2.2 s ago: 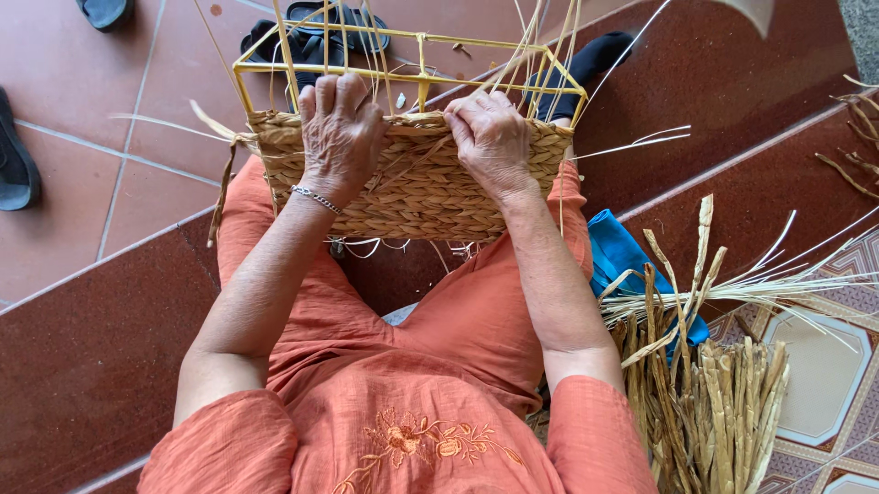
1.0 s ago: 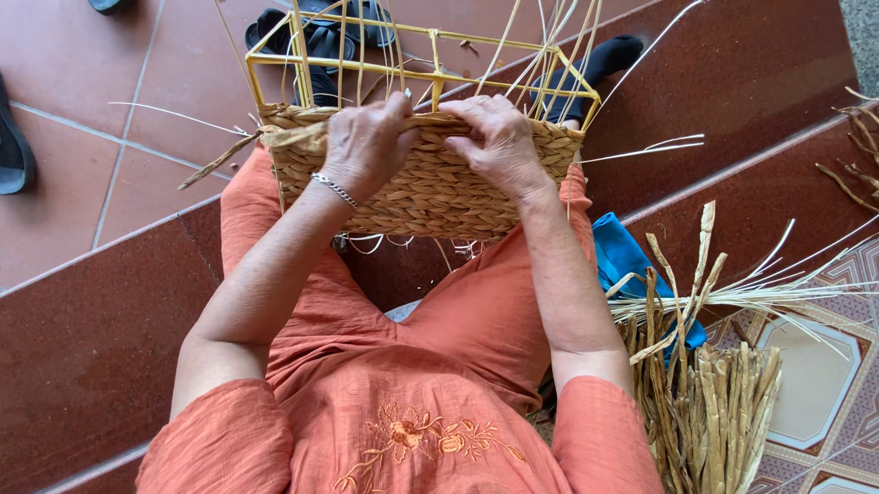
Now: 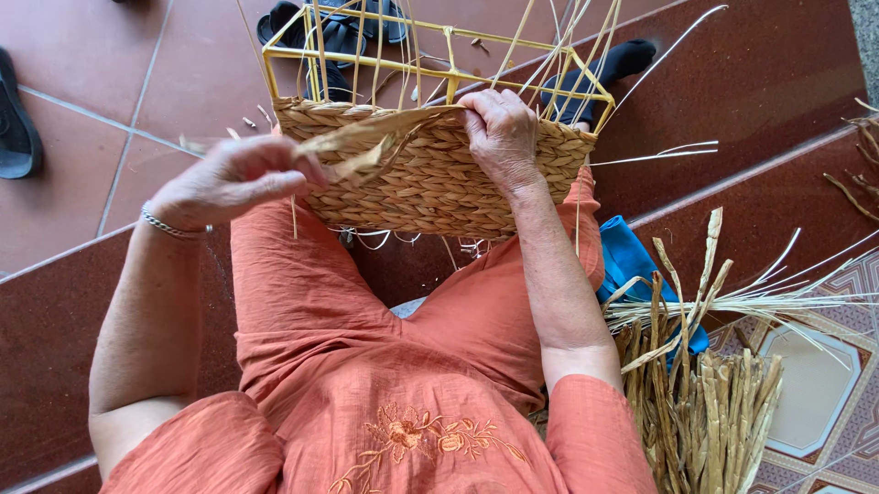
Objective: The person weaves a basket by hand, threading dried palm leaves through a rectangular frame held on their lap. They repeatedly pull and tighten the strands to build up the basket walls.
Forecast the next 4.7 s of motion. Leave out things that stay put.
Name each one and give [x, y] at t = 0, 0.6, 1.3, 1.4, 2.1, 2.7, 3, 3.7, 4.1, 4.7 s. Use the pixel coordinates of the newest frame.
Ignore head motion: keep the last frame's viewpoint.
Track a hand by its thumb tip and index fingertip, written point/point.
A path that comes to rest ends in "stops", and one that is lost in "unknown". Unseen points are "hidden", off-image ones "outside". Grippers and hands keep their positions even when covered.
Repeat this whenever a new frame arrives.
dried palm leaf strand: [343, 137] [311, 50] [444, 23] [450, 31] [501, 117] [428, 88] [407, 100] [328, 100] [308, 108] [336, 116]
left hand: [295, 182]/[315, 178] [221, 93]/[213, 68] [442, 107]/[447, 97] [441, 104]/[455, 91] [427, 106]/[435, 87] [409, 104]/[409, 100] [388, 121]/[383, 93] [227, 64]/[267, 82] [228, 71]/[271, 87] [327, 180]/[326, 184]
right hand: [460, 108]/[461, 106] [462, 102]/[467, 100] [450, 106]/[460, 94] [445, 113]/[455, 105] [602, 139]/[597, 136] [577, 126]/[577, 125] [567, 130]/[581, 134] [476, 116]/[485, 112] [481, 116]/[487, 109] [443, 132]/[430, 103]

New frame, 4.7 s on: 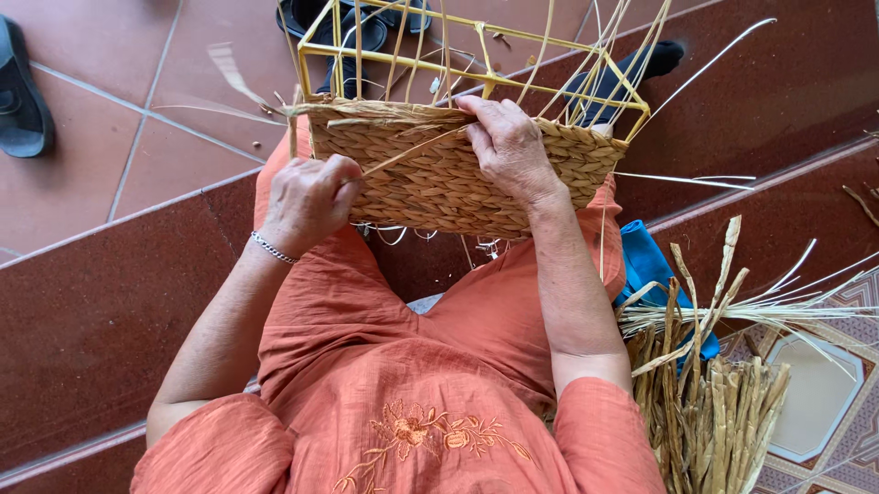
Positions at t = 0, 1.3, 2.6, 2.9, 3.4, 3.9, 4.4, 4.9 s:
dried palm leaf strand: [364, 110] [392, 153] [415, 126] [411, 104] [383, 66] [389, 60] [385, 81] [353, 77]
left hand: [350, 173]/[349, 178] [457, 162]/[460, 138] [407, 128]/[397, 124] [402, 85]/[391, 84] [398, 132]/[409, 89] [408, 136]/[413, 111] [422, 91]/[428, 94] [415, 141]/[428, 98]
right hand: [471, 130]/[460, 100] [463, 104]/[458, 97] [453, 111]/[444, 94] [444, 120]/[443, 98] [443, 127]/[443, 104] [456, 101]/[460, 98] [457, 105]/[454, 93] [444, 108]/[441, 99]

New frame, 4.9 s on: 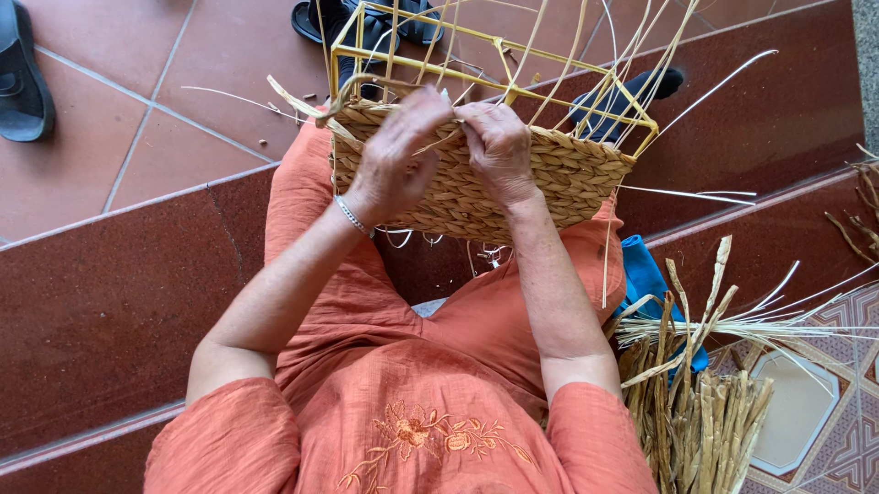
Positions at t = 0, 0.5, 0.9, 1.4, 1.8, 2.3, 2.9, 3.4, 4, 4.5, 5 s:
woven basket on yellow frame: [478, 151] [478, 153] [472, 148] [472, 150] [466, 155] [443, 144] [478, 145] [482, 159] [476, 152] stops
dried palm leaf strand: [378, 82] [395, 120] [391, 110] [390, 113] [394, 114] [369, 89] [414, 98] [385, 111] [385, 111] hidden hidden
dried palm leaf strand: hidden hidden hidden [679, 310] [679, 310] [679, 310] [687, 304] [478, 202] [333, 138] [258, 135] [271, 120]
left hand: [432, 148]/[449, 107] [401, 122]/[389, 127] [385, 108]/[357, 117] [361, 102]/[331, 107] [350, 104]/[321, 109] [307, 79]/[281, 73] [350, 116]/[357, 110] [419, 148]/[443, 150] [199, 53]/[191, 38] [458, 109]/[450, 106] [430, 127]/[433, 119]
right hand: [461, 117]/[459, 109] [459, 109]/[460, 104] [460, 103]/[466, 93] [605, 167]/[623, 158] [603, 154]/[619, 145] [633, 227]/[648, 220] [690, 293]/[685, 298] [487, 214]/[494, 211] [465, 111]/[471, 88] [462, 126]/[466, 121] [461, 100]/[475, 79]

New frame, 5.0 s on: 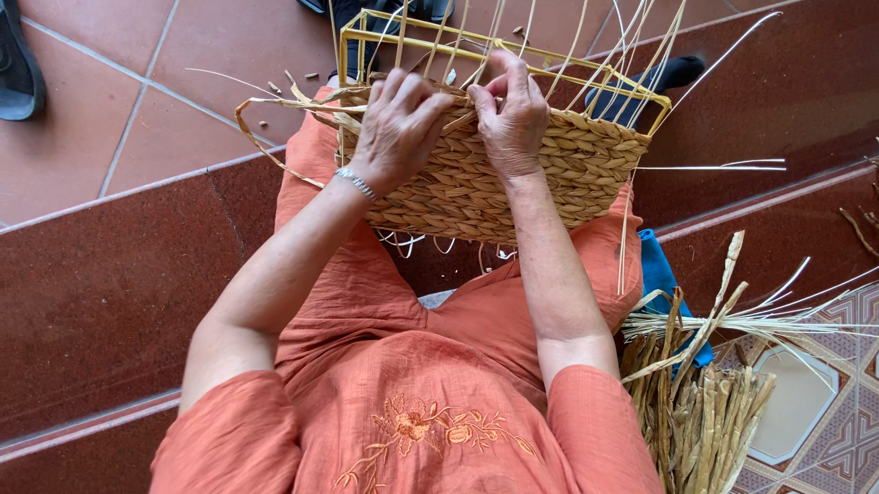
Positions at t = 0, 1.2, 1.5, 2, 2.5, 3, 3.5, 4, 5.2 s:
dried palm leaf strand: hidden [393, 42] [421, 38] [365, 69] [336, 78] [329, 63] [323, 57] [360, 42] [336, 92]
dried palm leaf strand: [275, 104] [324, 119] [386, 153] [386, 153] [386, 153] [397, 107] [305, 88] [309, 95] [384, 130]
left hand: [442, 115]/[444, 106] [445, 76]/[444, 66] [418, 68]/[414, 65] [381, 76]/[375, 68] [367, 79]/[346, 73] [387, 109]/[383, 104] [422, 95]/[427, 84] [407, 45]/[406, 56] [331, 91]/[328, 91]
right hand: [474, 85]/[490, 64] [470, 92]/[465, 86] [464, 83]/[458, 79] [452, 90]/[450, 84] [451, 74]/[463, 64] [439, 94]/[429, 73] [445, 87]/[437, 83] [443, 82]/[438, 71] [426, 80]/[428, 75]

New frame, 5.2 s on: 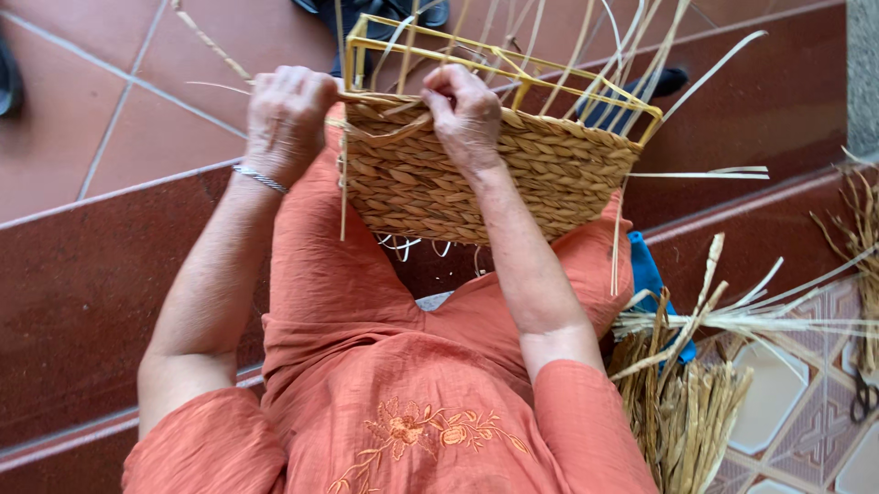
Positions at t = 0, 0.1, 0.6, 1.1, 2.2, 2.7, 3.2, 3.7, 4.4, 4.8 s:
dried palm leaf strand: [336, 96] [332, 93] [330, 85] [366, 86] [343, 40] [351, 97] [300, 88] [308, 68] stops
dried palm leaf strand: [385, 134] [383, 132] [387, 132] hidden [293, 130] [363, 128] stops
dried palm leaf strand: hidden hidden hidden hidden hidden [658, 351] [658, 351] [660, 339] [473, 173] [358, 149]
left hand: [330, 95]/[328, 95] [322, 92]/[315, 91] [373, 142]/[363, 129] [334, 62]/[348, 67] [387, 113]/[389, 96] [346, 98]/[329, 99] [277, 92]/[274, 91] [291, 98]/[288, 94] [420, 129]/[426, 135] [143, 43]/[173, 47]
right hand: [426, 86]/[429, 81] [424, 84]/[429, 78] [421, 83]/[421, 62] [407, 97]/[410, 92] [408, 88]/[405, 81] [408, 80]/[413, 84] [533, 173]/[533, 165] [648, 299]/[658, 298] [469, 167]/[480, 145] [454, 191]/[461, 194]

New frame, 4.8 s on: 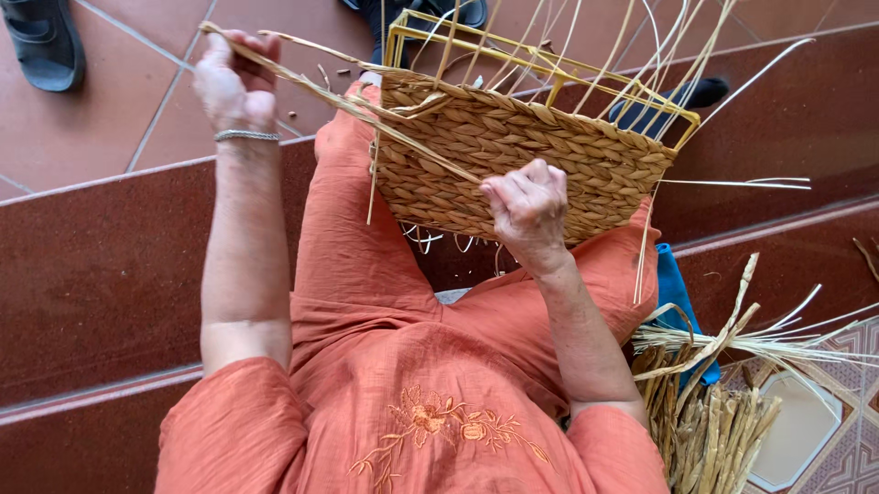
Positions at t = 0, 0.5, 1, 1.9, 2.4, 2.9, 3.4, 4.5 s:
dried palm leaf strand: [391, 133] [311, 125] [418, 76] [295, 36] [342, 62] [375, 40] outside [372, 73]
right hand: [481, 185]/[488, 188] [520, 191]/[532, 193] [475, 115]/[476, 92] [452, 73]/[461, 72] [447, 65]/[432, 59] [428, 79]/[430, 75] [449, 80]/[448, 70] [424, 69]/[427, 70]

